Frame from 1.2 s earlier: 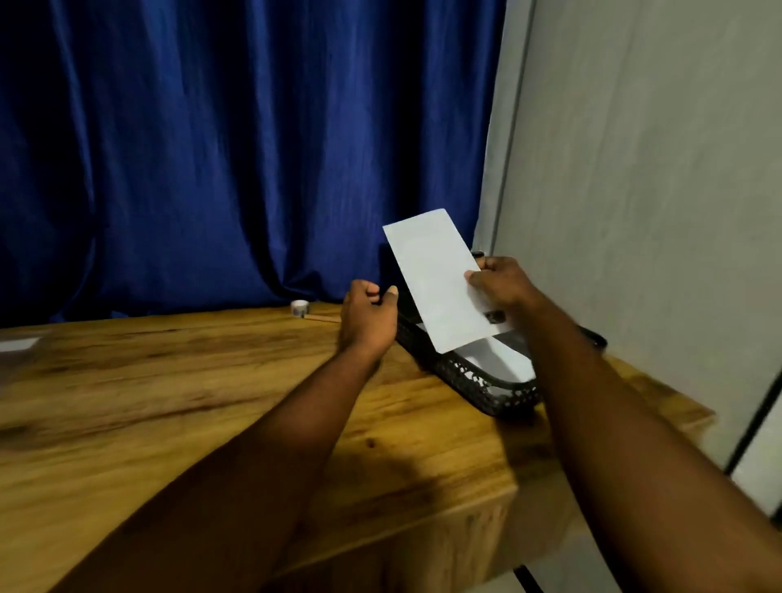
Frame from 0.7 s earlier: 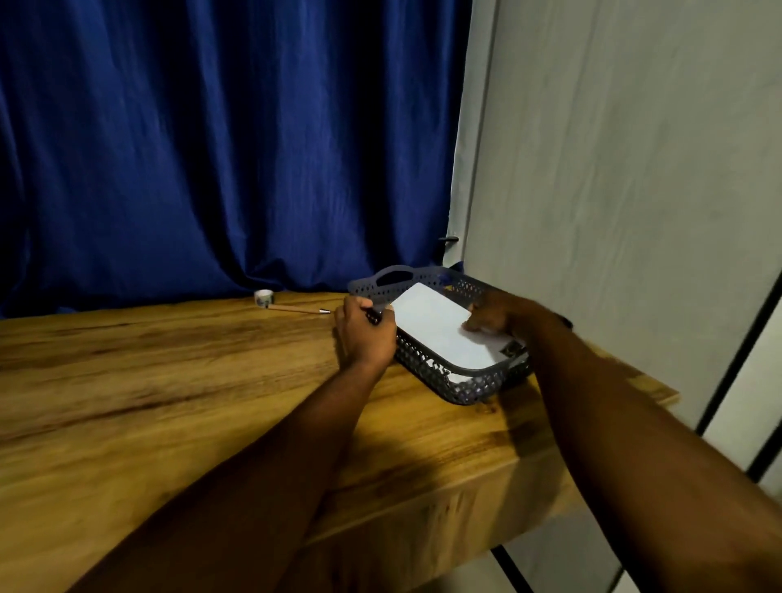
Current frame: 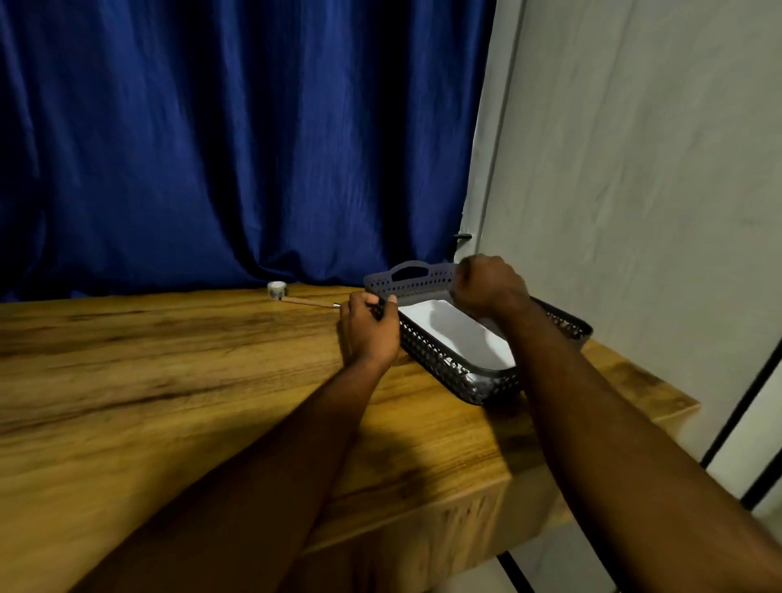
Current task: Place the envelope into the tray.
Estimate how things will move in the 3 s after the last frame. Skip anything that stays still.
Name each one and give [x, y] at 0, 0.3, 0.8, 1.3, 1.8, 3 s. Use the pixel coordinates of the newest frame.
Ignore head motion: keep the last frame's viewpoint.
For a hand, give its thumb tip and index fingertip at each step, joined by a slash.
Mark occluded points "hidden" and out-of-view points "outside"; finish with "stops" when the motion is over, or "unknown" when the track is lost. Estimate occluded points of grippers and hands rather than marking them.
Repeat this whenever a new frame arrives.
small white jar: [276, 290] [276, 290] [276, 290] [274, 286] [285, 298] [256, 312]
thin tan pen: [310, 302] [310, 302] [310, 302] [292, 310] [298, 311] [276, 322]
left hand: [390, 295]/[378, 300] [307, 290]/[302, 291] [260, 300]/[253, 286] [277, 287]/[275, 292] [287, 292]/[285, 297] [12, 395]/outside
right hand: [451, 288]/[461, 280] [349, 288]/[345, 288] [310, 310]/[318, 295] [311, 311]/[301, 311] [314, 313]/[305, 312] [140, 384]/[148, 373]

